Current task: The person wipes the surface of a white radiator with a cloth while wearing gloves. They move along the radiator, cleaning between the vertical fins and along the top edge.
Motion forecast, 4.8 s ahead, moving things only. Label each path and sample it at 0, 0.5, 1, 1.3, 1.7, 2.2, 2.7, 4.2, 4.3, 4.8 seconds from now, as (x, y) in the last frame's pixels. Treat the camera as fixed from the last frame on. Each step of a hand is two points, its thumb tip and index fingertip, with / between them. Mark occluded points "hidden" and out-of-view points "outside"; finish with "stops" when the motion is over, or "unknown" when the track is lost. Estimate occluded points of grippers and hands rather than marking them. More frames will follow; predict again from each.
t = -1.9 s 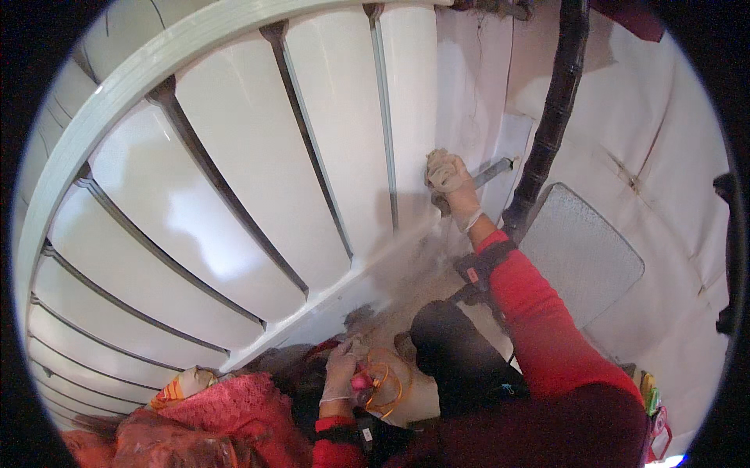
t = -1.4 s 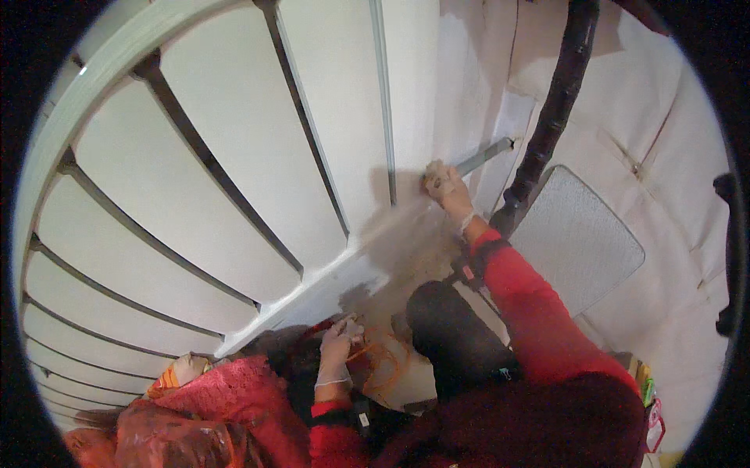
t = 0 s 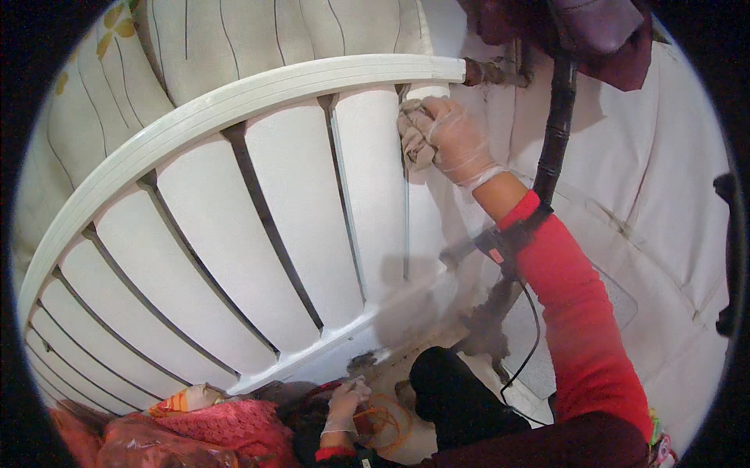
beige cleaning cloth: (416, 132) (409, 128) (411, 130) (417, 122) (414, 104) (416, 138) (415, 116) (418, 173) (415, 142) (415, 231)
right hand: (434, 135)/(412, 110) (426, 131)/(409, 108) (417, 133)/(411, 105) (430, 135)/(417, 102) (415, 124)/(405, 103) (420, 146)/(409, 135) (419, 130)/(409, 117) (410, 185)/(414, 176) (415, 159)/(414, 148) (409, 238)/(412, 234)

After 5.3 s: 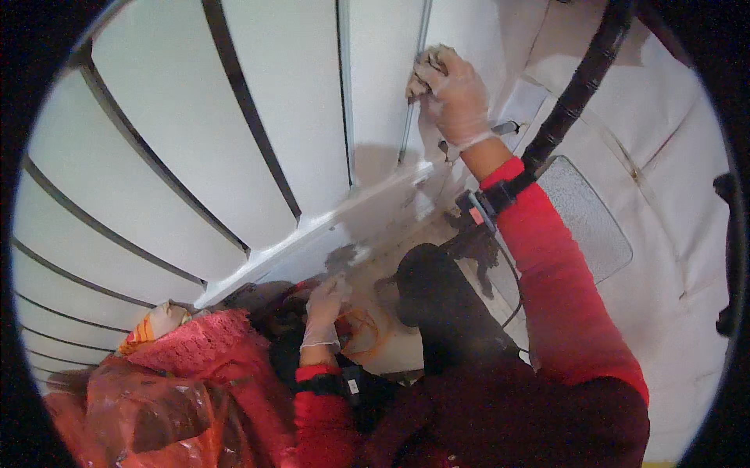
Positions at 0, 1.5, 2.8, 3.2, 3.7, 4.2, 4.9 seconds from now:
beige cleaning cloth: (425, 71) (412, 166) (415, 173) (448, 74) (456, 34) (456, 31) (453, 73)
right hand: (428, 87)/(418, 74) (419, 179)/(405, 164) (426, 176)/(423, 164) (451, 83)/(462, 59) (458, 47)/(463, 26) (459, 38)/(459, 13) (457, 84)/(460, 59)

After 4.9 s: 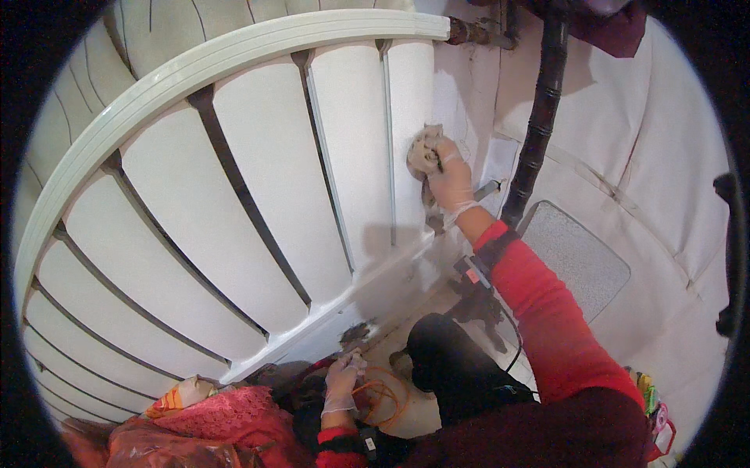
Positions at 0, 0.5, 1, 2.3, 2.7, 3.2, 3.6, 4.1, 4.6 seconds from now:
beige cleaning cloth: (425, 154) (405, 109) (417, 220) (388, 221) (355, 146) (335, 143) (383, 67) (391, 188) (394, 252)
right hand: (431, 164)/(429, 140) (414, 126)/(408, 102) (421, 231)/(418, 211) (397, 239)/(387, 223) (375, 154)/(358, 136) (352, 150)/(332, 136) (395, 66)/(393, 43) (398, 196)/(394, 178) (401, 261)/(395, 248)

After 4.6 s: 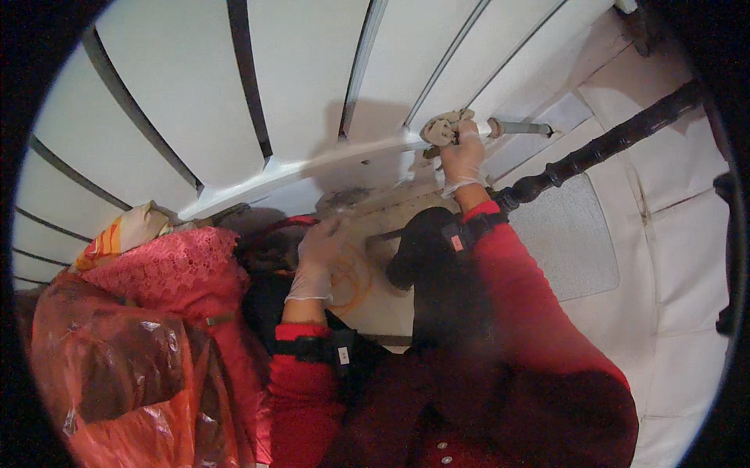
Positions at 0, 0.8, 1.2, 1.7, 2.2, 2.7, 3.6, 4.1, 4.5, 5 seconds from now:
beige cleaning cloth: (443, 129) (391, 144) (406, 84) hidden hidden (446, 18) (391, 115) (358, 130) (348, 151) (356, 120)
left hand: (347, 221)/(341, 215) (335, 224)/(333, 221) (338, 220)/(328, 219) (341, 215)/(335, 211) (336, 218)/(331, 214) (337, 220)/(335, 216) (334, 232)/(331, 225) stops
right hand: (445, 141)/(446, 125) (395, 157)/(386, 148) (414, 104)/(406, 85) unknown

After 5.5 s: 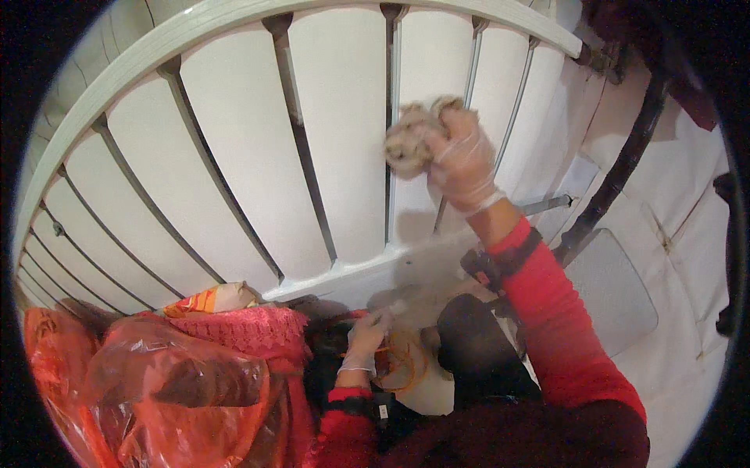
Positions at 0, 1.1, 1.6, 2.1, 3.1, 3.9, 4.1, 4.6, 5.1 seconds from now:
beige cleaning cloth: (416, 137) (451, 56) (496, 46) (556, 88) (397, 333) (347, 106) (343, 27) (347, 76) (326, 81)
steam cleaner nozzle with orange hose: (382, 316) (380, 315) (376, 319) (376, 319) (379, 326) (401, 333) (399, 340) (402, 346) (403, 346)
left hand: (385, 315)/(384, 313) (382, 313)/(382, 315) (380, 317)/(379, 317) (383, 317)/(382, 317) (390, 330)/(386, 319) (331, 140)/(348, 67) (326, 52)/outside (333, 103)/(358, 52) (314, 110)/(338, 64)
right hand: (423, 153)/(417, 137) (460, 77)/(449, 57) (510, 59)/(503, 41) (559, 102)/(558, 88) (395, 338)/(384, 318) (395, 348)/(381, 332) (394, 352)/(381, 340) (398, 357)/(382, 349) (399, 353)/(386, 349)

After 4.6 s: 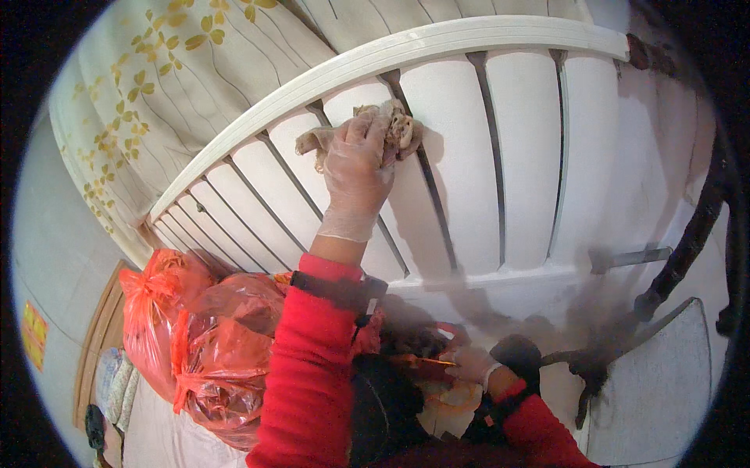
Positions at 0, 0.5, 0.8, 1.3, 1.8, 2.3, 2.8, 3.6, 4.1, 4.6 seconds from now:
beige cleaning cloth: (387, 131) (376, 134) (351, 148) (355, 164) (362, 160) (374, 116) (401, 227) (385, 182) (421, 262) (435, 282)
left hand: (383, 152)/(387, 112) (372, 157)/(380, 121) (352, 160)/(351, 131) (349, 167)/(354, 147) (360, 171)/(365, 148) (374, 131)/(377, 103) (430, 236)/(431, 229) (382, 193)/(388, 172) (419, 273)/(425, 257) (439, 291)/(446, 278)

